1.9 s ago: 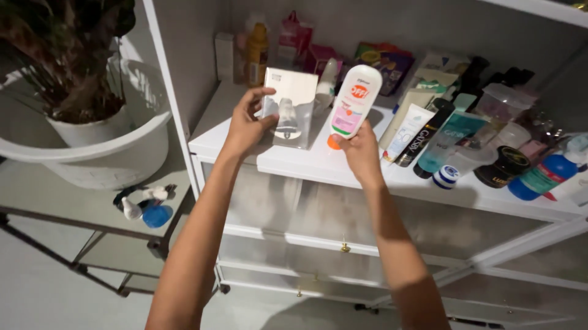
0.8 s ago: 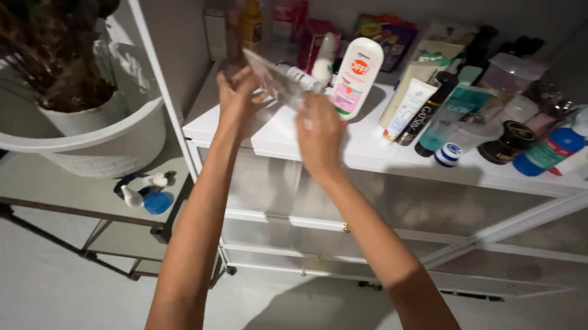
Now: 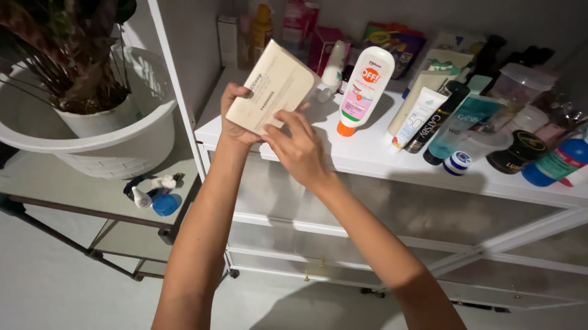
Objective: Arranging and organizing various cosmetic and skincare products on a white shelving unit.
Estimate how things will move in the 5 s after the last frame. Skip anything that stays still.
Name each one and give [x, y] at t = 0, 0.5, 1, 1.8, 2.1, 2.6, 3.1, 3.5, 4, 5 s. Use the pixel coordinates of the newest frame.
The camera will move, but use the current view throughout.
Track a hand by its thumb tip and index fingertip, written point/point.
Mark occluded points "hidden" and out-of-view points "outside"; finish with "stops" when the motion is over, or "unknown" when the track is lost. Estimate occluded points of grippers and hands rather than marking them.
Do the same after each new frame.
flat beige product box: [271, 89] [268, 97] [261, 86] [256, 87] [261, 88] [252, 81] [245, 77] [244, 73] [224, 61] [417, 61]
OFF! lotion bottle with orange cap: [366, 90] [366, 90] [366, 90] [366, 90] [366, 90] [362, 91] [330, 82] [304, 80] [315, 79] [315, 79]
left hand: [241, 87]/[279, 73] [251, 70]/[290, 78] [263, 77]/[279, 71] [252, 89]/[262, 79] [263, 88]/[259, 73] [255, 85]/[249, 68] [248, 81]/[240, 70] [250, 80]/[241, 65] [240, 78]/[218, 56] [407, 68]/[401, 49]
right hand: [266, 139]/[267, 126] [247, 137]/[278, 74] [242, 118]/[263, 59] [259, 97]/[256, 76] [279, 100]/[274, 80] [363, 62]/[389, 32] [333, 64]/[334, 45] [305, 66]/[304, 48] [346, 53]/[353, 15] [439, 85]/[442, 77]

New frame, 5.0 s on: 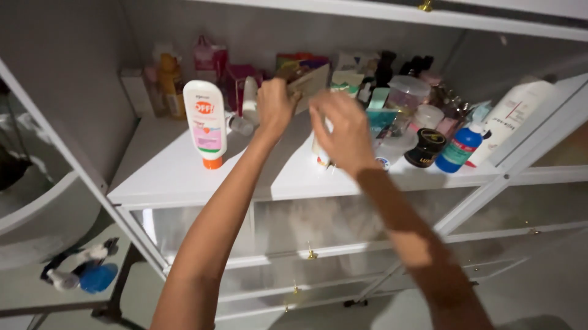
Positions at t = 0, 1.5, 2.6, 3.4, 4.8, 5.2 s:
flat beige product box: [309, 87] [302, 72] [310, 88] [324, 86] [313, 85] [316, 88]
white and blue ACM carton: [354, 69] [345, 88] [342, 89] [346, 84] [355, 66] [355, 66]
left hand: [301, 94]/[292, 78] [293, 86]/[296, 59] [305, 110]/[309, 90] [315, 84]/[312, 70] [296, 70]/[299, 71] [299, 68]/[300, 67]
right hand: [314, 111]/[315, 103] [323, 65]/[318, 62] [318, 66]/[319, 68] [372, 74]/[363, 66] [370, 101]/[366, 93] [367, 99]/[366, 91]

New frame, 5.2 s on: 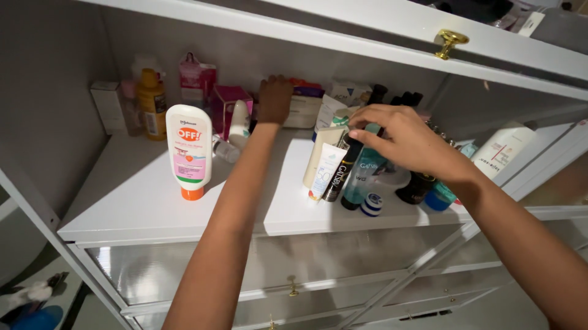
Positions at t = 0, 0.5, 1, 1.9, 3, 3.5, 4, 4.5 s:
flat beige product box: [300, 112] [298, 111] [302, 109] [302, 136] [305, 153] [308, 117] stops
left hand: [282, 92]/[283, 90] [284, 98]/[287, 94] [289, 90]/[287, 90] [292, 149]/[305, 95] [300, 167]/[297, 130] [308, 113]/[302, 109] [309, 116]/[305, 113] [309, 128]/[305, 119]
right hand: [352, 134]/[351, 124] [346, 132]/[345, 121] [311, 165]/[314, 151] [263, 199]/[266, 192] [265, 210]/[265, 205] [272, 206]/[272, 200] stops

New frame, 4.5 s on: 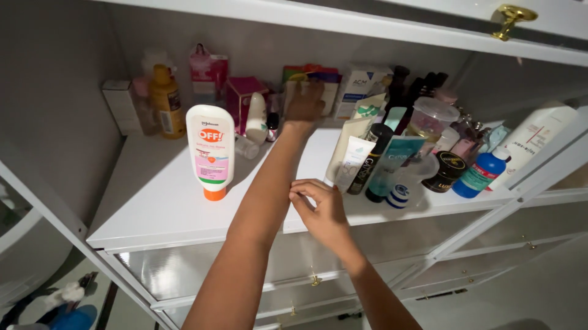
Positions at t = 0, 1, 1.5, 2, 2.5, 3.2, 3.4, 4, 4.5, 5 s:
flat beige product box: [320, 97] [313, 93] [317, 90] [317, 94] [318, 93] [319, 95] [319, 94] [312, 93] [328, 99] [305, 98]
left hand: [323, 110]/[318, 101] [310, 96]/[310, 89] [315, 97]/[316, 77] [312, 94]/[310, 89] [311, 96]/[310, 92] [317, 98]/[313, 97] [315, 98]/[311, 99] [320, 98]/[316, 98] [323, 86]/[332, 78] [334, 98]/[327, 110]
right hand: [291, 195]/[292, 190] [401, 187]/[419, 174] [392, 190]/[405, 176] [414, 118]/[402, 104] [386, 98]/[367, 81] [372, 124]/[366, 103] [361, 122]/[358, 107] [492, 143]/[491, 137] [458, 156]/[457, 146] [428, 167]/[426, 156]

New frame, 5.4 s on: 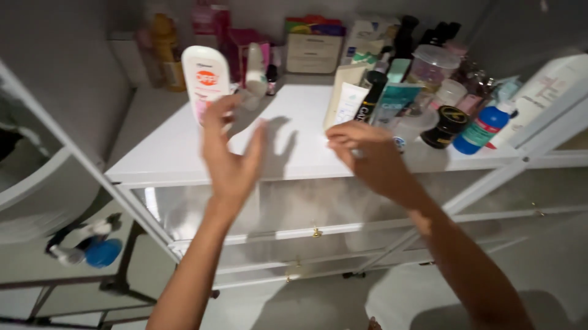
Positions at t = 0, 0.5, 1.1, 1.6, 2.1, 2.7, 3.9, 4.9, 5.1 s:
OFF! lotion bottle with orange cap: [208, 85] [208, 85] [163, 77] [153, 63] [144, 57] [152, 60] stops
white roll-on deodorant bottle: [256, 70] [256, 70] [259, 63] [226, 75] [209, 84] stops
small white bottle with clear cap: [245, 98] [245, 98] [245, 98] [212, 101] [189, 102] stops
tiny dark bottle with black cap: [271, 80] [271, 80] [275, 72] [250, 78] [225, 85] stops
magenta box: [246, 51] [246, 51] [246, 51] [246, 51] [246, 51] [251, 57] [294, 83] [329, 57] [333, 58]
left hand: [266, 125]/[243, 99] [225, 130]/[187, 90] [187, 120]/[149, 100] [168, 106]/[154, 105] [157, 104]/[146, 104] [149, 100]/[117, 66] [294, 95]/[292, 63] [326, 49]/[326, 39] [328, 48]/[332, 45]
right hand: [332, 142]/[332, 136] [240, 137]/[231, 106] [240, 78]/[281, 55] [209, 102]/[232, 70] [207, 47]/[229, 59] [242, 55]/[263, 30] [304, 108]/[301, 78] [290, 132]/[291, 123] [286, 128]/[289, 120]

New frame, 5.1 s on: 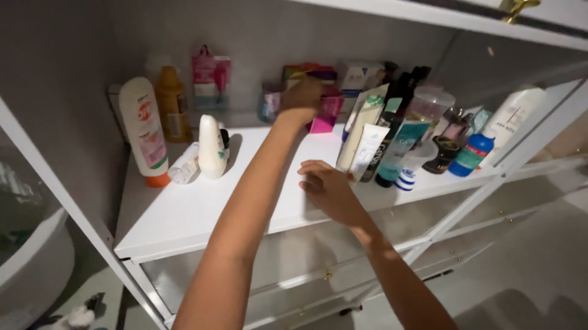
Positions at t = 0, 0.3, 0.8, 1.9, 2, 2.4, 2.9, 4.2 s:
clear plastic cup with purple contents: [270, 102] [270, 102] [270, 102] [267, 98] [268, 100] [292, 138] [284, 198] [272, 205]
left hand: [319, 102]/[322, 98] [315, 103]/[320, 96] [315, 110]/[327, 94] [284, 106]/[275, 87] [282, 101]/[275, 89] [302, 145]/[290, 137] [297, 224]/[255, 177] [298, 217]/[256, 188]
right hand: [302, 183]/[302, 174] [293, 181]/[293, 169] [284, 181]/[284, 166] [296, 181]/[300, 173] [296, 181]/[301, 173] [307, 180]/[312, 161] [302, 237]/[313, 179] [303, 239]/[291, 216]

